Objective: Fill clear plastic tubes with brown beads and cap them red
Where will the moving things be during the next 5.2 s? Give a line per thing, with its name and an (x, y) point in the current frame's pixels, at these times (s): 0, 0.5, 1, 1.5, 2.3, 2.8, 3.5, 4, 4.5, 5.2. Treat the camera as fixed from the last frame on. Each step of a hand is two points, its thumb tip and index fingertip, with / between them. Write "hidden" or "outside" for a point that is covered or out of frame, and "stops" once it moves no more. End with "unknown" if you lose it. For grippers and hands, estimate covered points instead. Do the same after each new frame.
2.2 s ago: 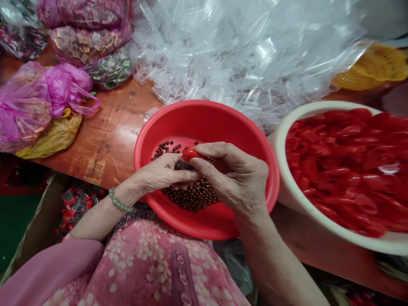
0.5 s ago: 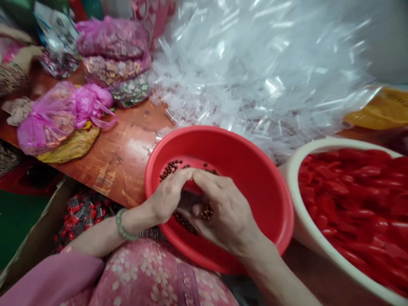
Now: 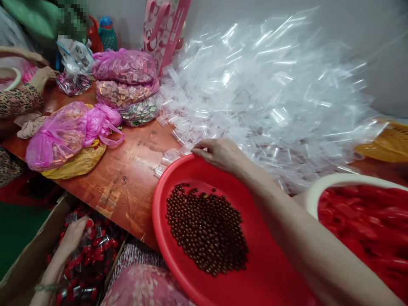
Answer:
red plastic basin: (233, 242) (233, 242) (233, 242) (230, 220) (228, 225) stops
clear plastic tube: hidden (167, 159) (197, 174) (195, 202) (193, 231) (208, 224) (224, 228) (238, 228) (250, 235) (215, 227)
red plastic cap: hidden hidden hidden hidden hidden hidden hidden hidden outside (236, 232)
left hand: (88, 218)/(90, 230) (93, 220)/(94, 222) (123, 206)/(122, 195) (167, 210)/(160, 194) (188, 237)/(181, 196) (219, 237)/(227, 230) (245, 246)/(235, 224) (256, 259)/(252, 220) (278, 253)/(261, 234) (233, 247)/(243, 233)
right hand: (195, 149)/(193, 150) (163, 159)/(169, 152) (197, 175)/(199, 172) (195, 196)/(193, 198) (185, 223)/(187, 225) (211, 218)/(199, 220) unknown

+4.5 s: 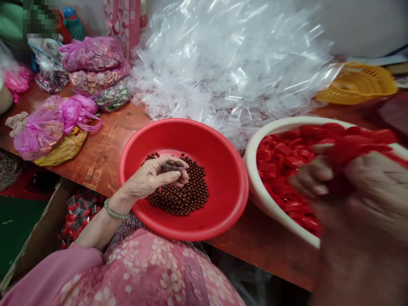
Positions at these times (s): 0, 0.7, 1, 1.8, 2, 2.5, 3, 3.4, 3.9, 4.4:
clear plastic tube: (173, 169) (160, 174) (156, 174) (149, 172) (150, 174) (151, 176) (150, 177) (149, 177) stops
red plastic cap: (341, 156) (159, 167) (162, 169) (155, 167) (154, 171) (155, 171) (157, 171) (158, 171) (149, 166) (148, 165)
left hand: (183, 174)/(184, 169) (169, 183)/(179, 174) (164, 180)/(171, 173) (160, 178)/(165, 169) (161, 181)/(168, 176) (163, 176)/(164, 179) (156, 170)/(151, 181) (153, 162)/(154, 172) (145, 151)/(168, 170) (148, 161)/(156, 169)
right hand: (314, 152)/(323, 179) (162, 168)/(162, 170) (163, 169)/(169, 175) (157, 165)/(161, 167) (155, 166)/(160, 170) (155, 166)/(161, 170) (154, 171)/(155, 176) (158, 174)/(164, 164) (142, 180)/(147, 157) (139, 174)/(153, 165)

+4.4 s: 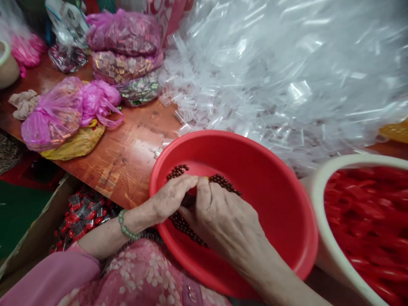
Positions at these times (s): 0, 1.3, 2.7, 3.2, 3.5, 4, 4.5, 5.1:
red plastic basin: (233, 214) (233, 214) (233, 214) (223, 211) (228, 206) (233, 191) (232, 211) (232, 211)
clear plastic tube: hidden hidden hidden (205, 175) (203, 178) (198, 183) (190, 192) (219, 187)
left hand: (196, 181)/(204, 193) (97, 200)/(101, 210) (186, 129)/(187, 128) (172, 165)/(177, 156) (179, 164)/(192, 154) (183, 154)/(205, 150) (182, 148)/(182, 133) (234, 199)/(238, 189)
right hand: (180, 195)/(198, 186) (180, 123)/(183, 125) (224, 168)/(218, 167) (213, 176)/(209, 173) (211, 175)/(207, 177) (181, 216)/(174, 217) (187, 206)/(178, 194) (224, 201)/(213, 176)

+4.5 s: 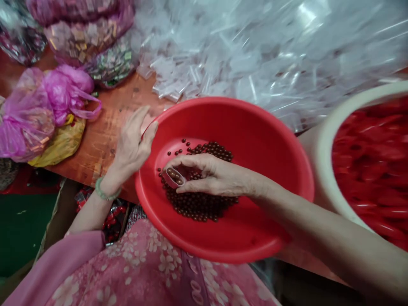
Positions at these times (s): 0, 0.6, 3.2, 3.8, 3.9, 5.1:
clear plastic tube: (176, 176) (201, 168) (208, 168) (182, 156) (180, 155) (197, 170)
red plastic cap: hidden hidden hidden (219, 161) (216, 164) (244, 154)
left hand: (160, 131)/(159, 113) (215, 178)/(223, 164) (239, 179)/(234, 166) (221, 166)/(203, 158) (214, 165)/(200, 157) (234, 182)/(214, 178)
right hand: (174, 191)/(165, 181) (206, 182)/(192, 157) unknown

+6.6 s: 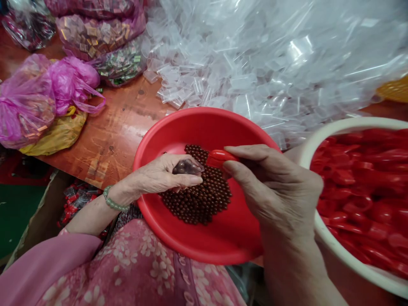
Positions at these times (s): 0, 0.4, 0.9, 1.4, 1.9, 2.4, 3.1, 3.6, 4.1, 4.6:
clear plastic tube: (187, 168) (187, 171) (185, 169) (187, 170) (187, 171) (191, 168) (209, 174) (218, 167) (218, 165) (212, 173)
red plastic cap: (221, 158) (207, 164) (206, 160) (204, 162) (204, 164) (221, 160) (222, 161) (222, 152) (228, 149) (218, 160)
left hand: (215, 181)/(200, 180) (215, 187)/(196, 183) (215, 184)/(196, 181) (215, 186)/(203, 183) (217, 187)/(204, 185) (210, 184)/(206, 176) (252, 194)/(218, 187) (262, 182)/(226, 189) (265, 178)/(223, 185) (257, 192)/(226, 189)
right hand: (221, 163)/(221, 152) (211, 170)/(206, 161) (210, 168)/(207, 156) (210, 169)/(208, 159) (209, 170)/(206, 165) (222, 171)/(228, 155) (222, 172)/(231, 158) (196, 184)/(221, 143) (197, 175)/(217, 142) (195, 181)/(216, 149)

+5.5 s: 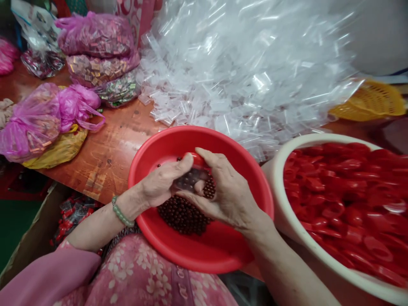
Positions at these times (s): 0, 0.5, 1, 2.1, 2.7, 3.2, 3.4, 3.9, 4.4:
clear plastic tube: (191, 179) (195, 195) hidden hidden hidden hidden hidden hidden hidden
red plastic cap: (197, 161) (199, 179) hidden hidden hidden hidden hidden hidden hidden
clear plastic tube: hidden hidden hidden hidden (157, 122) (173, 174) (175, 174) (171, 174) (196, 180)
handful of brown beads: hidden hidden hidden (181, 224) (204, 183) (200, 185) (203, 186) (210, 179) (214, 176)
left hand: (198, 154)/(202, 185) (195, 163)/(195, 181) unknown
right hand: (178, 190)/(194, 148) (181, 199)/(191, 170) (196, 184)/(196, 175) (180, 228)/(181, 231) (194, 167)/(187, 175) (181, 183)/(176, 184) (184, 182)/(180, 186) (200, 157)/(192, 164) (222, 146)/(203, 167)

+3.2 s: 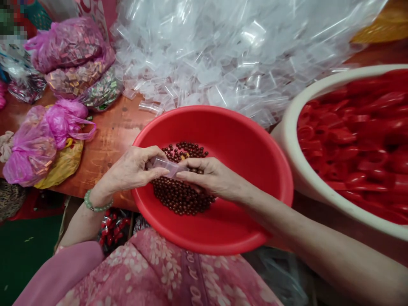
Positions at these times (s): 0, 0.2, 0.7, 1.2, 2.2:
clear plastic tube: (167, 167) (168, 167) (164, 168) (190, 169) (171, 158)
handful of brown beads: (196, 173) (199, 173) (207, 163) (208, 160) (246, 162)
left hand: (168, 171)/(166, 167) (166, 164)/(164, 162) (170, 175)/(171, 173) (216, 173)/(202, 171) (179, 182)/(186, 180)
right hand: (175, 175)/(173, 176) (178, 173)/(178, 178) (191, 143)/(187, 151) (208, 126)/(197, 152) (247, 121)/(239, 149)

